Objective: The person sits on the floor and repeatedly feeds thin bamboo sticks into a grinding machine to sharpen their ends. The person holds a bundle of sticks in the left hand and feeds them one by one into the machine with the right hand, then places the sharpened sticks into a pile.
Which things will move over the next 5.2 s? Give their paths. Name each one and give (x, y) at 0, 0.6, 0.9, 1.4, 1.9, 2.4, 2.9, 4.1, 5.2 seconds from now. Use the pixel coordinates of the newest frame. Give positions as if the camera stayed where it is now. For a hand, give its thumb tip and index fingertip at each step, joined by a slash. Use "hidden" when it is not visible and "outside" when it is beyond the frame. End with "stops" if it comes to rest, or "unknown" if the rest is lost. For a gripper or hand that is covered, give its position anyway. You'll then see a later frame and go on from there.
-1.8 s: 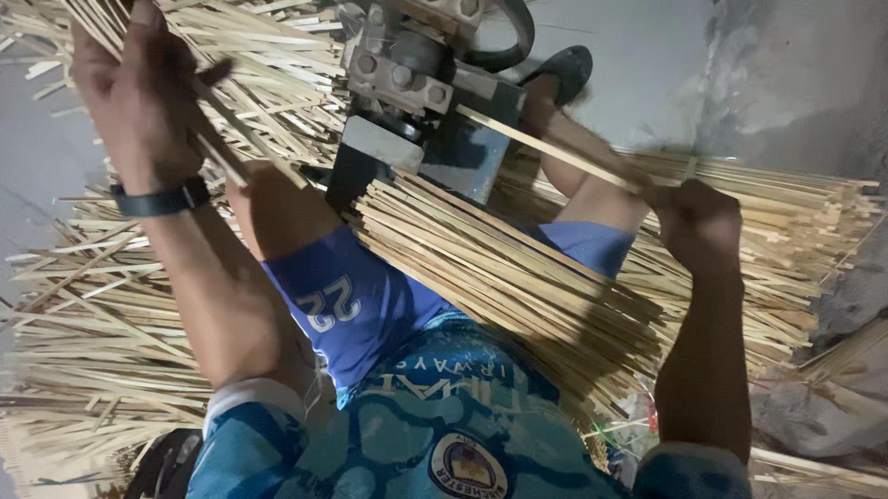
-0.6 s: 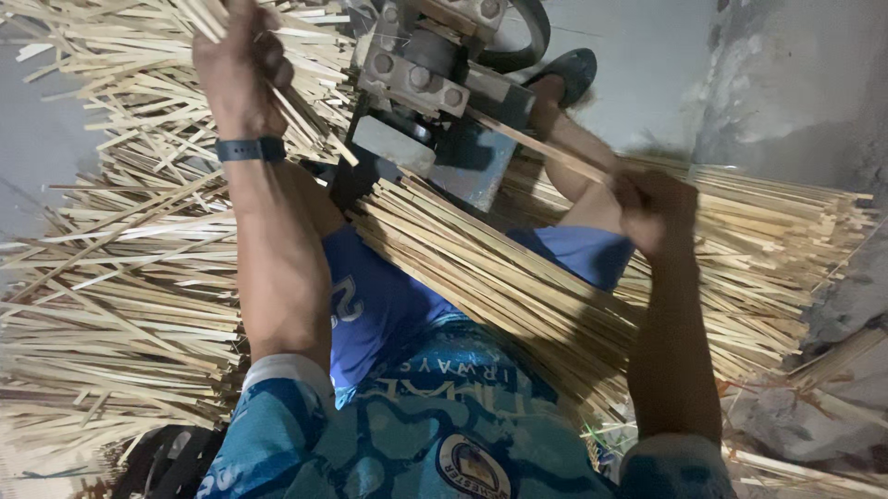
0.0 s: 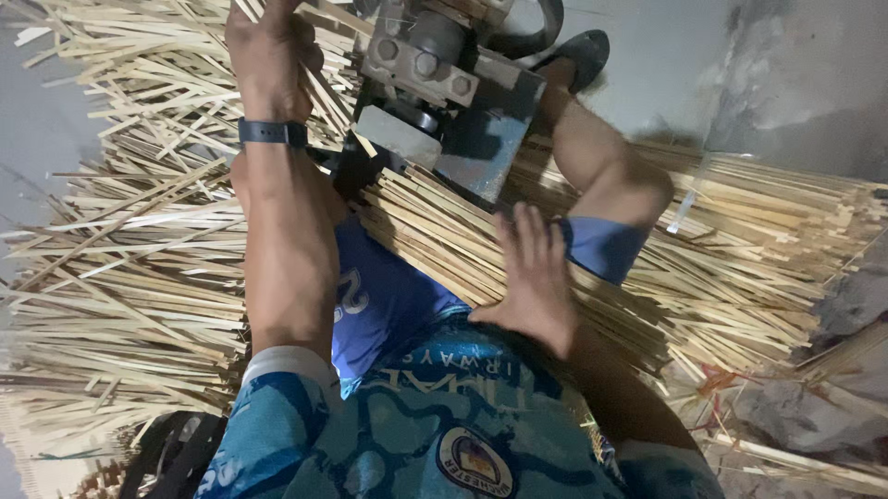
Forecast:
bundle of bamboo sticks: (294, 58) (298, 63) (284, 53) (283, 60) (267, 49) (283, 51) (250, 48) (248, 38) (259, 40)
pile of bamboo sticks: (499, 270) (523, 251) stops
thin bamboo stick: (340, 17) (521, 194) (523, 209) hidden hidden hidden hidden hidden hidden
thin bamboo stick: hidden hidden hidden hidden (562, 146) (545, 196) hidden hidden hidden
left hand: outside outside outside outside/(263, 2) outside outside/(280, 3) outside outside outside
right hand: (482, 303)/(502, 221) (547, 214)/(551, 194) (563, 213)/(565, 208) (615, 197)/(613, 201) (603, 168)/(607, 159) (559, 200)/(565, 188) (713, 219)/(714, 224) (653, 162)/(655, 168) (619, 198)/(613, 201)

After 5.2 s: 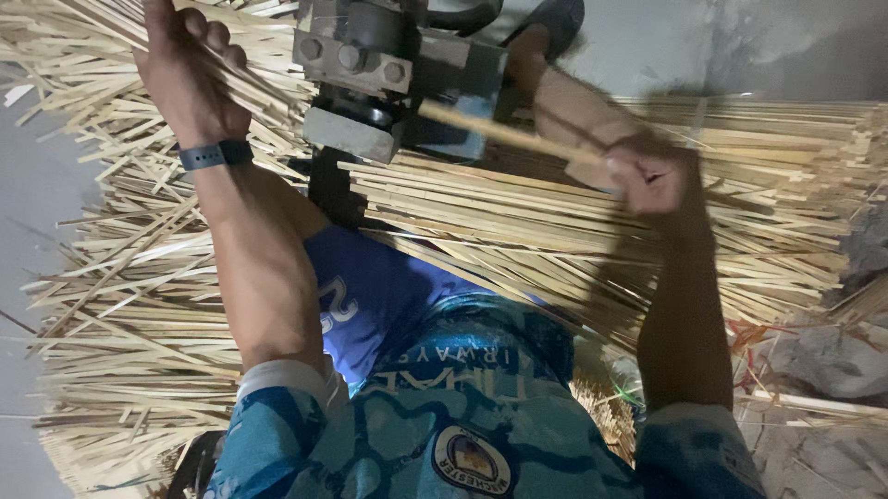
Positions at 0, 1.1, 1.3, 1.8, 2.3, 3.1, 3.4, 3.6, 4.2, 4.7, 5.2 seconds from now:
thin bamboo stick: hidden hidden hidden (529, 112) (505, 171) hidden hidden hidden hidden hidden hidden
thin bamboo stick: hidden hidden hidden hidden hidden (494, 102) (510, 176) hidden hidden hidden hidden
thin bamboo stick: hidden hidden hidden hidden hidden hidden (439, 87) (582, 163) hidden hidden hidden
left hand: outside/(183, 15) outside/(182, 8) outside/(222, 15) outside outside/(228, 3) (211, 1)/(212, 4) outside outside outside/(200, 8) outside/(223, 2) outside/(194, 0)
right hand: (608, 162)/(603, 165) (534, 111)/(533, 109) (501, 144)/(505, 133) (573, 121)/(568, 114) (506, 174)/(506, 166) (526, 143)/(521, 139) (525, 177)/(526, 172) (555, 169)/(551, 166) (582, 131)/(585, 121) (562, 159)/(561, 166) (516, 136)/(513, 118)

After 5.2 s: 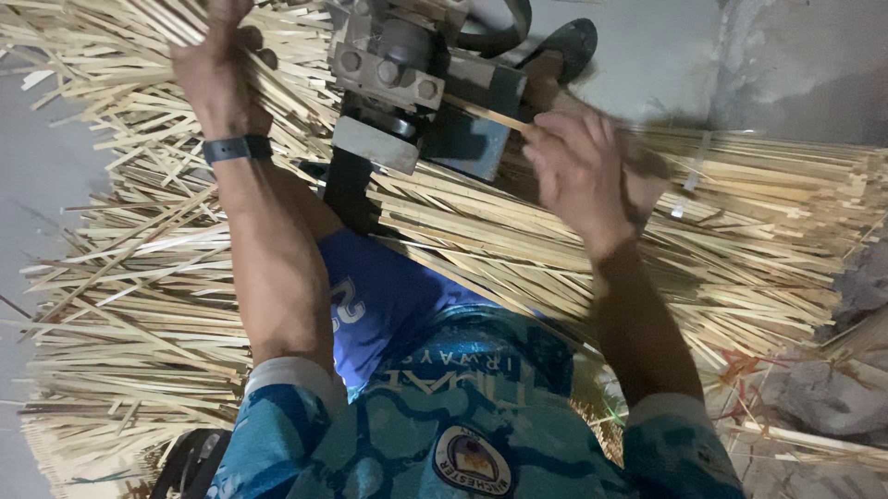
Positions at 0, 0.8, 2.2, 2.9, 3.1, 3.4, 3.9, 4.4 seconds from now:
bundle of bamboo sticks: (236, 62) (232, 57) (249, 54) (243, 56) (257, 56) (234, 57) (248, 61) (241, 55)
thin bamboo stick: hidden hidden hidden (523, 127) (526, 197) hidden hidden hidden
thin bamboo stick: hidden hidden hidden hidden (472, 108) (565, 172) hidden hidden
left hand: outside/(230, 4) outside/(199, 7) (263, 7)/(273, 11) (234, 4)/(247, 8) outside/(274, 1) outside/(223, 3) (256, 7)/(264, 9) (201, 5)/(225, 6)
right hand: (530, 156)/(529, 138) (558, 197)/(557, 195) (561, 177)/(572, 171) (545, 173)/(549, 162) (544, 203)/(546, 195) (608, 183)/(610, 180) (552, 169)/(556, 165) (591, 182)/(585, 180)

